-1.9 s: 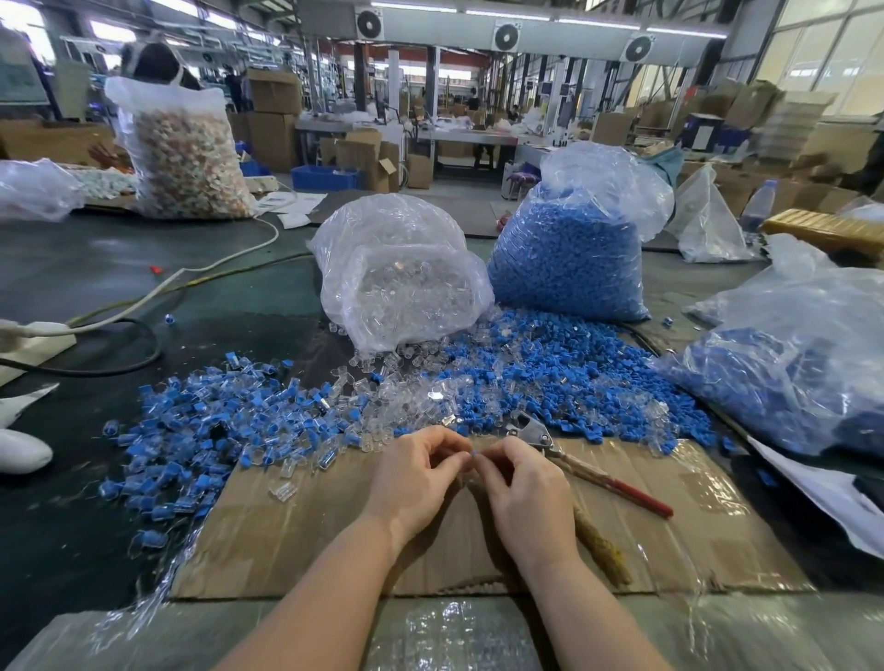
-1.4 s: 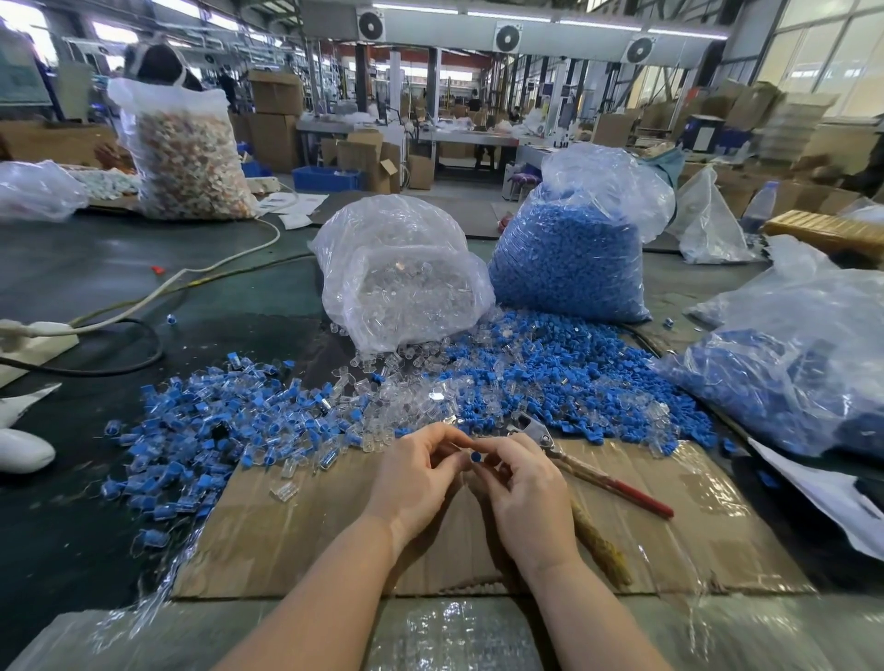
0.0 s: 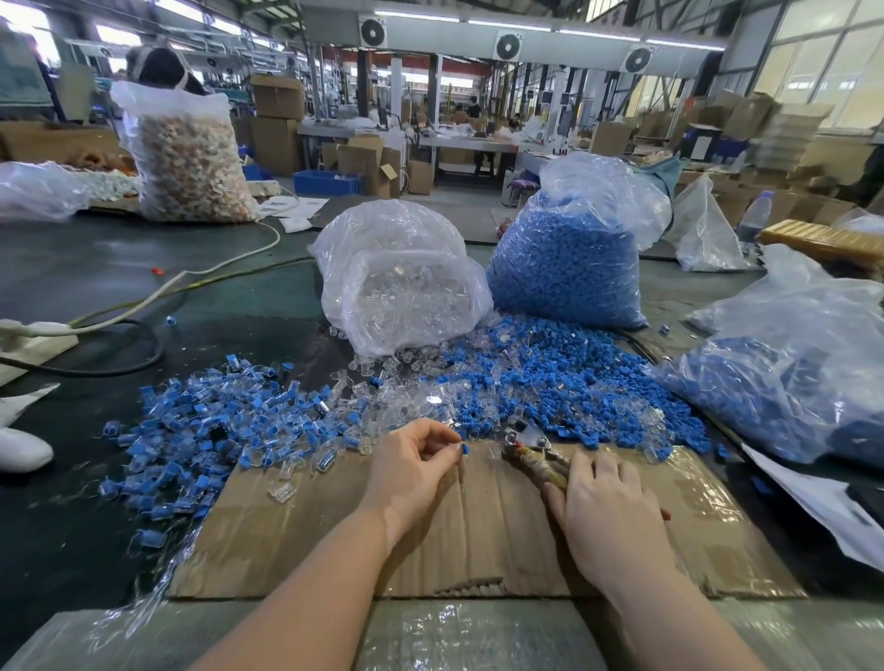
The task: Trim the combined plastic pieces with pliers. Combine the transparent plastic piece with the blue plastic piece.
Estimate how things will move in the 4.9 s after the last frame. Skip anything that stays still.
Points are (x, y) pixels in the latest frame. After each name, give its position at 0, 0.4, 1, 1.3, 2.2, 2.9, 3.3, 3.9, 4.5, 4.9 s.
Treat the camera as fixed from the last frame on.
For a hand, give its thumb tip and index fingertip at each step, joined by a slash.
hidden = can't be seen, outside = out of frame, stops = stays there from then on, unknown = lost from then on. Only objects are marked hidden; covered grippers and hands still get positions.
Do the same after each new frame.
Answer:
red-handled pliers: (555, 473) (508, 464) (499, 462) (493, 464) (537, 478) (552, 464) stops
small blue plastic piece: (464, 448) (450, 426) (440, 409) (440, 410) hidden hidden hidden hidden hidden hidden
small transparent plastic piece: (457, 447) (444, 425) (433, 409) (433, 410) hidden hidden hidden hidden hidden hidden
left hand: (458, 448)/(463, 441) (450, 426)/(450, 418) (434, 414)/(437, 410) (434, 413)/(437, 409) (300, 399)/(313, 392) (450, 433)/(449, 420) (448, 433)/(447, 400) (452, 439)/(460, 429) (461, 447)/(464, 435) (462, 451)/(464, 438)
right hand: (544, 474)/(573, 446) (493, 437)/(504, 483) (501, 500)/(486, 483) (501, 493)/(482, 486) (511, 482)/(542, 435) (576, 423)/(563, 413) (574, 420)/(564, 417) (477, 431)/(470, 430) (483, 468)/(478, 459) (477, 478)/(477, 464)

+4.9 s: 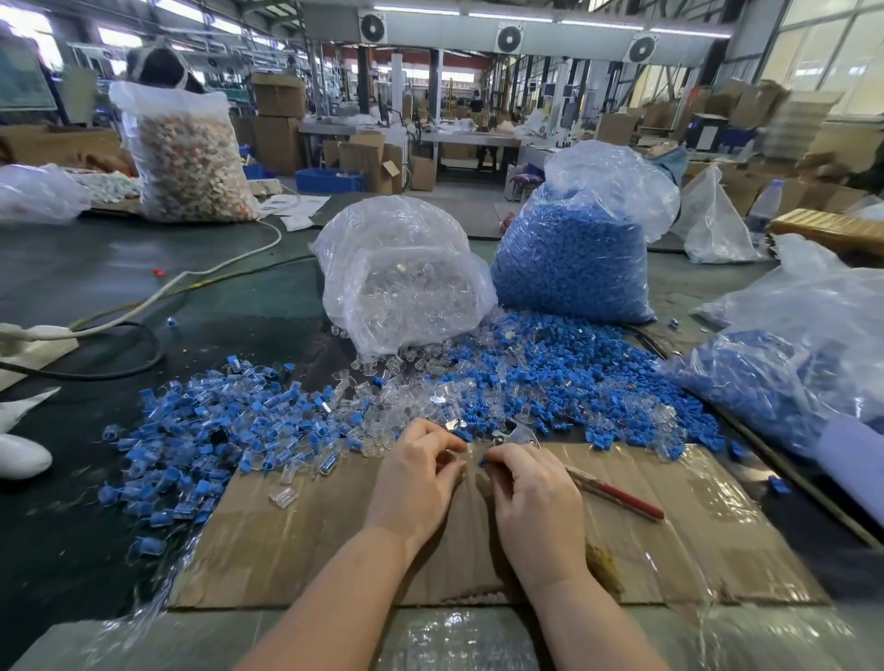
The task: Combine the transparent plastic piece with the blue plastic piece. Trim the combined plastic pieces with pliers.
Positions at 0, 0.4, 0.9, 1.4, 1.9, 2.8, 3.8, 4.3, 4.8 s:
red-handled pliers: (583, 484) (583, 484) (583, 484) (583, 484) (583, 484) (583, 484) (505, 464) stops
small blue plastic piece: (482, 463) (483, 463) (483, 459) (478, 455) (475, 463) (473, 459) (442, 412) stops
small transparent plastic piece: (463, 454) (463, 450) (465, 454) (465, 452) (468, 461) (466, 456) (435, 412) stops
left hand: (468, 451)/(469, 438) (468, 458)/(470, 429) (465, 457)/(471, 441) (463, 454)/(472, 449) (468, 460)/(475, 455) (468, 455)/(471, 451) (436, 417)/(439, 416) (428, 415)/(430, 412) (430, 416)/(432, 412)
right hand: (484, 479)/(484, 465) (486, 473)/(493, 475) (491, 466)/(494, 472) (486, 459)/(488, 468) (480, 476)/(490, 484) (493, 459)/(516, 422) (489, 476)/(500, 477) (513, 510)/(491, 487) (519, 483)/(498, 484)

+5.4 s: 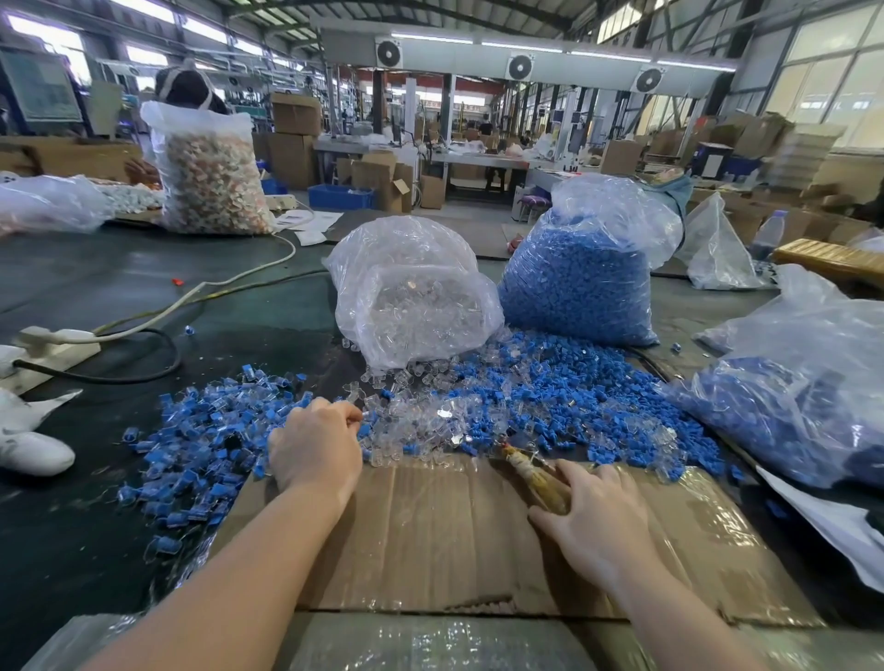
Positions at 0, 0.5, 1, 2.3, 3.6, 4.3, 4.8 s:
red-handled pliers: (548, 487) (574, 493) stops
left hand: (352, 408)/(358, 402) (425, 433)/(426, 422) (448, 447)/(450, 411) (465, 468)/(475, 448) (468, 470)/(476, 464) stops
right hand: (521, 496)/(554, 449) (583, 455)/(588, 440) (595, 443)/(591, 443) (494, 476)/(488, 468) (470, 484)/(474, 463) (471, 487)/(485, 492) (462, 485)/(467, 472)

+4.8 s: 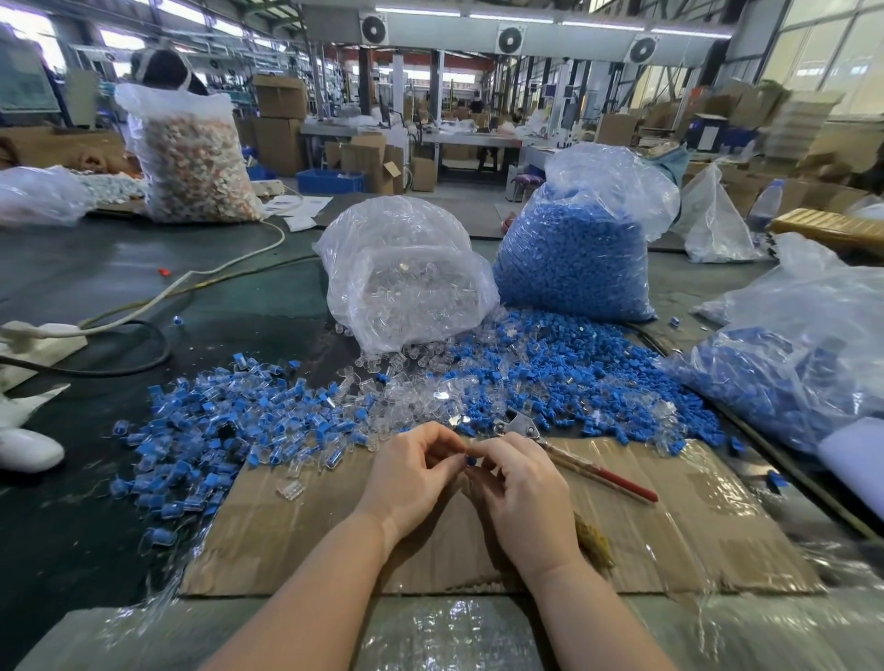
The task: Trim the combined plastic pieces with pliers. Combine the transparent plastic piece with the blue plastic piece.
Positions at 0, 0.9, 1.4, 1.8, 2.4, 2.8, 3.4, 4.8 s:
red-handled pliers: (579, 473) (547, 467) (518, 456) (520, 454) (516, 458) (518, 461) (520, 467) (631, 470)
small blue plastic piece: (471, 459) (468, 447) (458, 421) (455, 416) (455, 414) (456, 416) hidden hidden
small transparent plastic piece: (464, 457) (461, 444) (453, 420) (448, 416) (448, 414) (449, 416) (446, 415) hidden
left hand: (467, 455)/(473, 449) (462, 446)/(465, 440) (456, 424)/(456, 418) (452, 417)/(452, 413) (448, 417)/(448, 414) (449, 421)/(449, 417) (441, 417)/(444, 411) (443, 422)/(441, 405)
right hand: (459, 466)/(463, 454) (525, 469)/(571, 429) (503, 434)/(516, 479) (511, 490)/(509, 475) (524, 497)/(503, 481) (530, 493)/(506, 487) (511, 519)/(483, 466) (529, 441)/(521, 422)

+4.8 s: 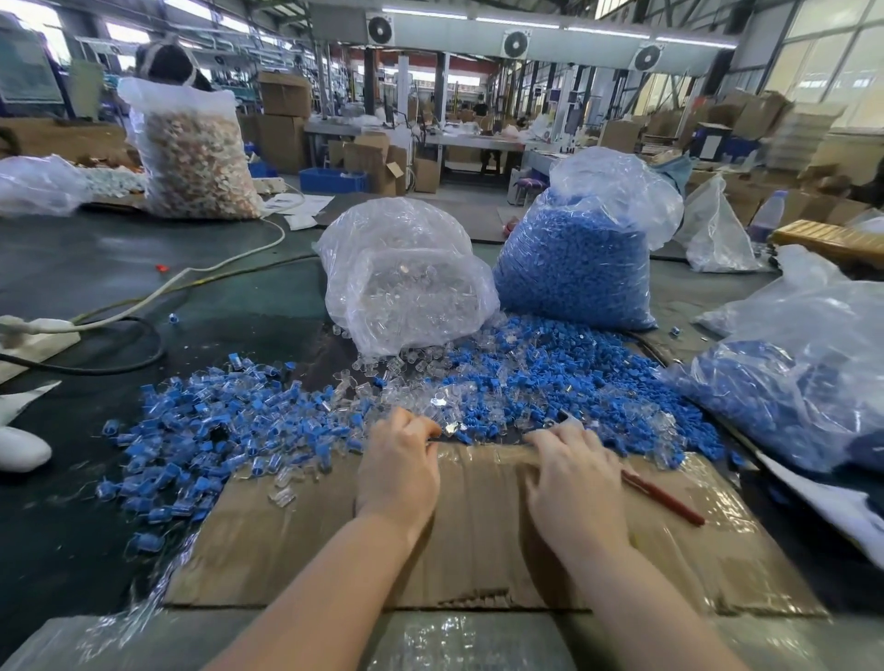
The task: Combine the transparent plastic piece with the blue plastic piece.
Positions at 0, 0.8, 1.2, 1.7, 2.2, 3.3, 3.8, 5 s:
red-handled pliers: (630, 484) (603, 478) stops
small transparent plastic piece: hidden (441, 452) (451, 455) stops
left hand: (440, 430)/(439, 412) (449, 447)/(448, 431) (456, 449)/(457, 451) (461, 450)/(462, 450) stops
right hand: (527, 451)/(520, 431) (471, 423)/(465, 420) (500, 429)/(492, 429) (477, 429)/(465, 417) (488, 426)/(480, 417) (473, 450)/(476, 458) (460, 458)/(470, 459) (457, 465)/(462, 453)

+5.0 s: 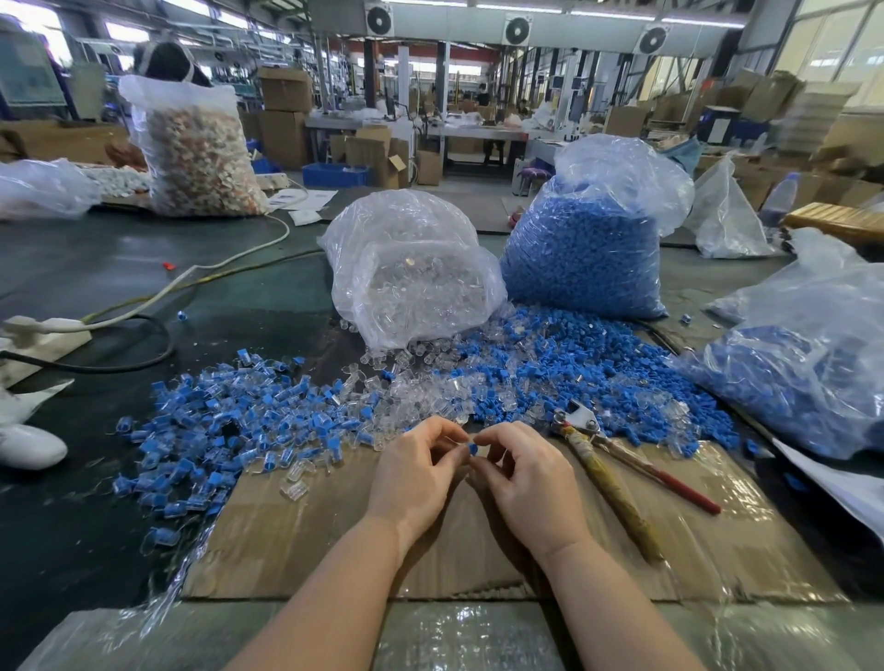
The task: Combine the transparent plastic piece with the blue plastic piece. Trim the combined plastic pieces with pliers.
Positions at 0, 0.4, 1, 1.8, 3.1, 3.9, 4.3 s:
red-handled pliers: (619, 469) (619, 469) (600, 462) (509, 453) (513, 452) (588, 469) (598, 473)
small blue plastic piece: (472, 448) (470, 448) (464, 430) (447, 403) (450, 406) hidden hidden
small transparent plastic piece: (464, 447) (463, 446) (458, 428) (440, 404) (443, 406) hidden hidden
left hand: (471, 445)/(475, 441) (469, 446)/(472, 443) (457, 430)/(460, 423) (438, 404)/(442, 403) (445, 408)/(448, 405) (364, 394)/(368, 384) (424, 408)/(423, 394)
right hand: (467, 457)/(472, 445) (478, 451)/(488, 429) (584, 454)/(616, 459) (516, 502)/(502, 480) (526, 497)/(497, 478) (572, 486)/(593, 425) (597, 443)/(608, 424)

